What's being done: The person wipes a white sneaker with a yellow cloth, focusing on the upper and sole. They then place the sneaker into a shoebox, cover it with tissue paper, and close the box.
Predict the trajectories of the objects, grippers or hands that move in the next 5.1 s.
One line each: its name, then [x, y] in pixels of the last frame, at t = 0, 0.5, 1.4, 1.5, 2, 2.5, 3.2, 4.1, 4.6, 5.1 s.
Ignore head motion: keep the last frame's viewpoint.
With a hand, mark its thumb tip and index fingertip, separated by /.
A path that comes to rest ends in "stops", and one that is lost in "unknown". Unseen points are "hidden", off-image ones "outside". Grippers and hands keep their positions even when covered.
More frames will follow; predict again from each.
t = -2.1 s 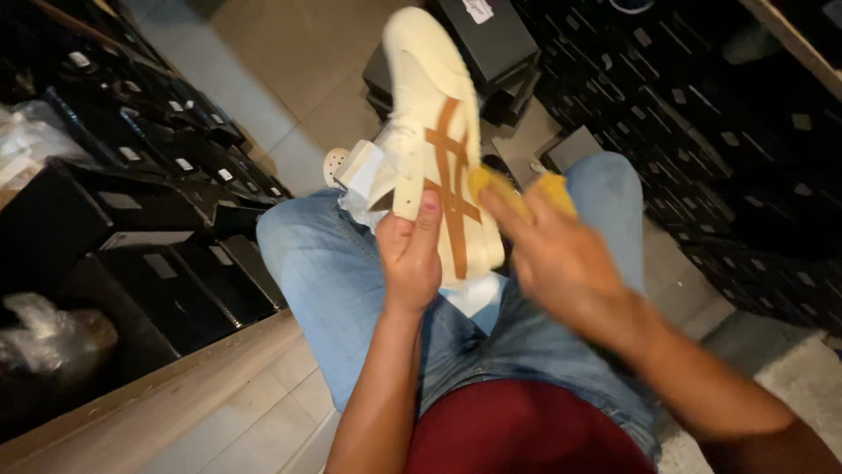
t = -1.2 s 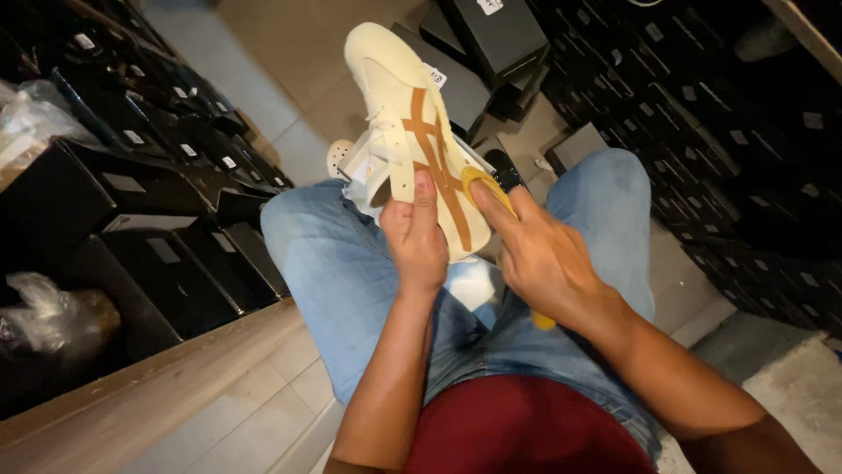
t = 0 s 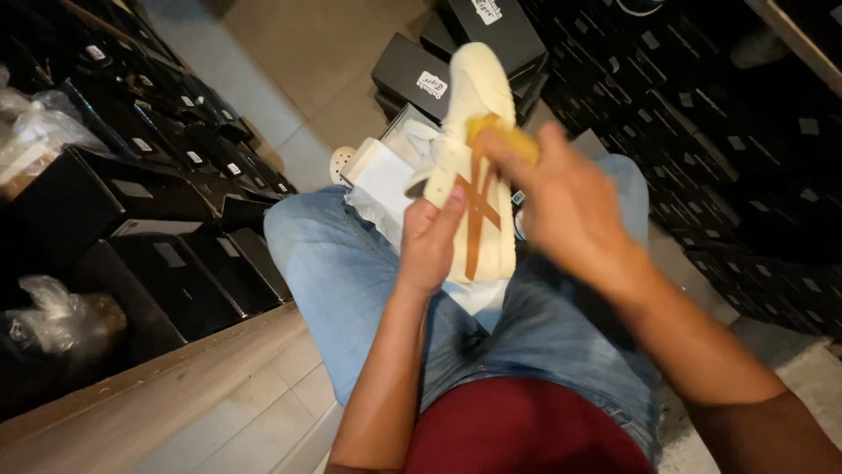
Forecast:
white sneaker with brown stripes: [474, 169] [483, 166] [490, 203] [489, 210] [451, 180] [447, 182] [453, 215] [456, 215] [454, 209] [456, 217]
yellow cloth: [505, 140] [539, 127] [600, 131] [602, 132] [586, 181] [512, 195] [560, 136] [546, 171] [517, 196] [544, 166]
left hand: [455, 194]/[468, 213] [470, 205]/[472, 229] [478, 239]/[481, 196] [471, 249]/[477, 204] [447, 197]/[451, 171] [466, 195]/[455, 163] [525, 229]/[496, 191] [528, 216]/[491, 186] [505, 235]/[492, 207] [513, 232]/[506, 201]
right hand: [537, 188]/[478, 154] [559, 190]/[511, 128] [572, 197]/[637, 115] [579, 203]/[636, 115] [579, 212]/[613, 167] [528, 230]/[490, 208] [574, 176]/[535, 154] [564, 209]/[529, 173] [546, 237]/[495, 203] [561, 213]/[517, 178]

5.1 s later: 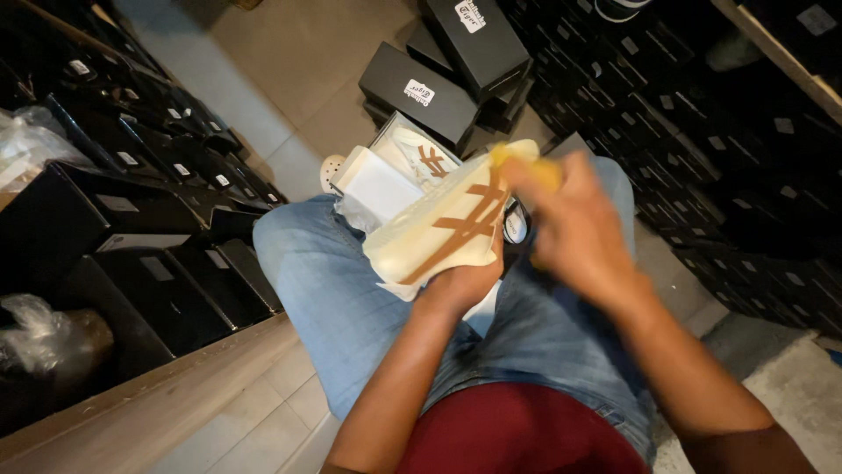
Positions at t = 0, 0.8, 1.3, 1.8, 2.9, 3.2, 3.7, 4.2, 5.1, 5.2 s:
white sneaker with brown stripes: [445, 221] [405, 227] [407, 255] [408, 265] [402, 286] [392, 279] [401, 275] [402, 270] [396, 286] [387, 282]
yellow cloth: [529, 169] [533, 216] [468, 236] [451, 272] [489, 221] [458, 265] [442, 279] [451, 255] [461, 206] [466, 218]
left hand: [502, 235]/[494, 205] [438, 212]/[452, 193] [394, 234]/[404, 215] [385, 231]/[414, 215] [365, 259]/[429, 247] [367, 303]/[372, 265] [369, 263]/[382, 246] [375, 243]/[410, 220] [368, 254]/[390, 240] [357, 247]/[404, 221]
right hand: [548, 215]/[503, 182] [541, 261]/[516, 228] [500, 279]/[445, 250] [474, 304]/[430, 290] [515, 276]/[469, 226] [497, 304]/[432, 282] [465, 314]/[422, 285] [493, 288]/[434, 252] [497, 248]/[446, 203] [500, 262]/[449, 216]

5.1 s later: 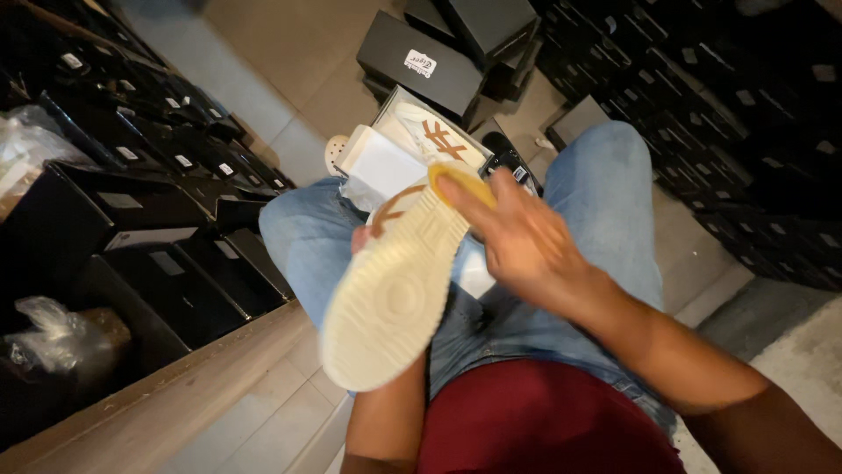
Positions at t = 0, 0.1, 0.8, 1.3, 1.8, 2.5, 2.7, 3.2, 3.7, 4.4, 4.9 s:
white sneaker with brown stripes: [403, 270] [392, 268] [399, 270] [402, 169] [433, 140] [450, 166] [452, 171] [410, 178] [458, 178] [449, 143] [506, 154]
yellow cloth: [463, 186] [469, 198] [478, 165] [488, 169] [491, 136] [516, 127] [517, 120] [550, 164] [514, 4] [477, 12] [506, 20]
left hand: [372, 239]/[393, 223] [359, 234]/[406, 203] [372, 254]/[390, 233] [358, 187]/[397, 151] [360, 174]/[422, 139] [493, 188]/[465, 179] [520, 194]/[486, 208] [440, 188]/[431, 178] [470, 197]/[474, 206] [421, 163]/[441, 148] [501, 138]/[492, 166]
right hand: [504, 227]/[448, 183] [508, 241]/[452, 197] [508, 221]/[461, 161] [499, 212]/[477, 157] [506, 177]/[478, 128] [533, 174]/[503, 111] [533, 176]/[500, 117] [545, 157]/[545, 92] outside [472, 13]/outside [548, 139]/[546, 128]

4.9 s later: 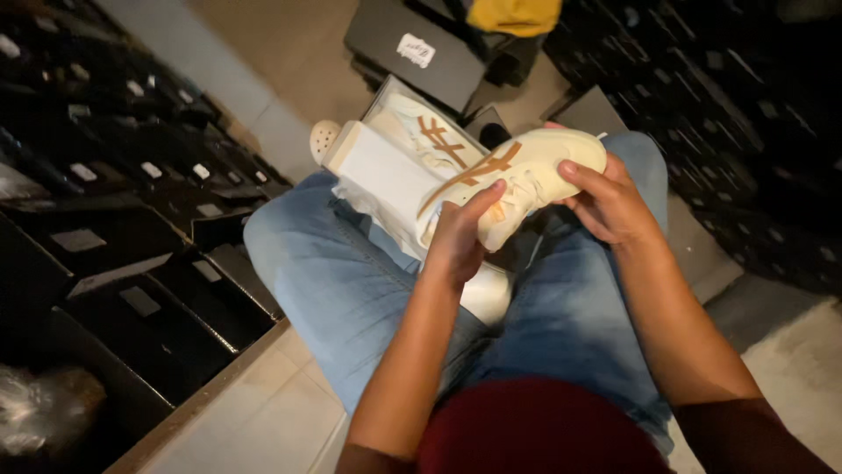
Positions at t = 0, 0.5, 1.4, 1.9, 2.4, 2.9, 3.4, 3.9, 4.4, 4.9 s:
white sneaker with brown stripes: [513, 182] [543, 180] [516, 218] [516, 197] [516, 203] [509, 198] [500, 208] [501, 169] [423, 139] [422, 120]
left hand: [510, 171]/[496, 190] [459, 227]/[440, 197] [491, 274]/[504, 276] [528, 243]/[495, 232] [493, 223]/[493, 221] [515, 235]/[491, 213] [485, 238]/[471, 222] [428, 186]/[430, 180] [354, 110]/[365, 113] [370, 97]/[364, 74]
right hand: [561, 170]/[558, 155] [608, 190]/[613, 167] [581, 239]/[576, 164] [585, 200]/[560, 177] [570, 233]/[593, 176] [549, 241]/[585, 178] [550, 224]/[549, 205] [552, 209]/[561, 166] [479, 176]/[467, 127] [476, 171]/[476, 111]

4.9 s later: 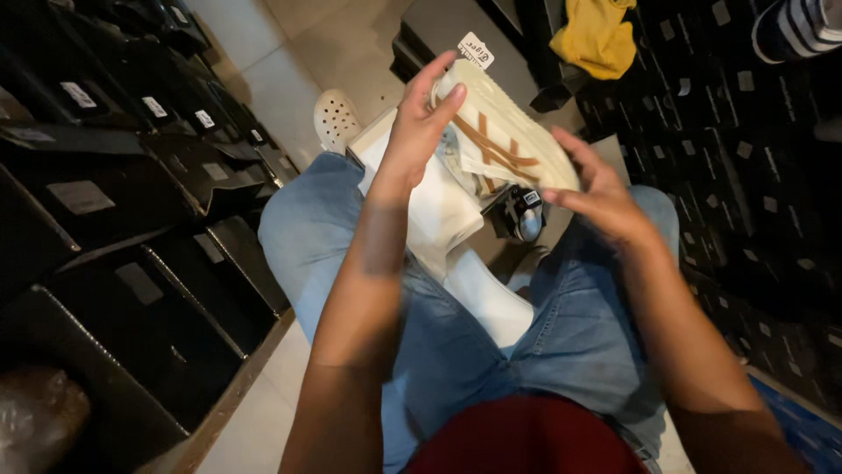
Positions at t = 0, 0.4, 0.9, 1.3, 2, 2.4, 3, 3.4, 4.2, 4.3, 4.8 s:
white sneaker with brown stripes: [503, 134] [465, 134] [465, 116] [456, 138] [458, 137] [465, 130] [465, 131] [468, 133] [452, 143] [454, 138] [448, 136]
left hand: [459, 94]/[451, 65] [414, 89]/[416, 83] [413, 90]/[410, 84] [417, 135]/[411, 112] [433, 177]/[438, 163] [444, 198]/[453, 170] [417, 261]/[441, 247] [439, 249]/[452, 243] [431, 256]/[433, 246] [445, 239]/[443, 222] [482, 195]/[477, 123]
right hand: [546, 203]/[553, 139] [481, 189]/[506, 142] [473, 189]/[510, 142] [466, 204]/[474, 155] [480, 198]/[480, 160] [493, 179]/[493, 145] [490, 181]/[487, 153] [495, 179]/[490, 154] [462, 207]/[460, 176] [462, 210]/[460, 180] [476, 192]/[499, 141]

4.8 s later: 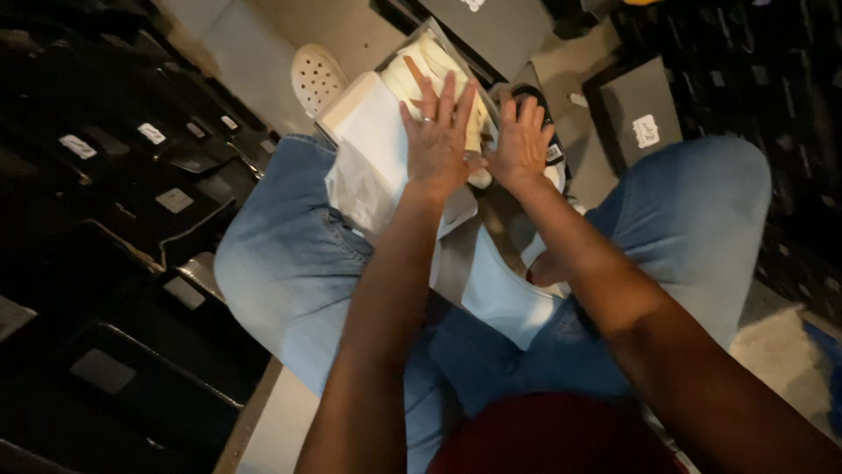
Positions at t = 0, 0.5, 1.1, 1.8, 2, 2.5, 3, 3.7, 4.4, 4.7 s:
left hand: [488, 168]/[474, 83] [473, 159]/[462, 96] [465, 138]/[419, 70] [474, 153]/[423, 75] [470, 145]/[431, 83] [486, 167]/[447, 110] [460, 162]/[441, 127] [479, 185]/[444, 129] [452, 161]/[446, 126] [472, 173]/[444, 129]
right hand: [482, 160]/[506, 95] [488, 142]/[502, 88] [441, 84]/[464, 58] [442, 69]/[459, 29] [452, 76]/[465, 48] [504, 151]/[511, 134] [463, 137]/[457, 100] [448, 141]/[457, 118] [467, 133]/[469, 105] [436, 131]/[448, 109]

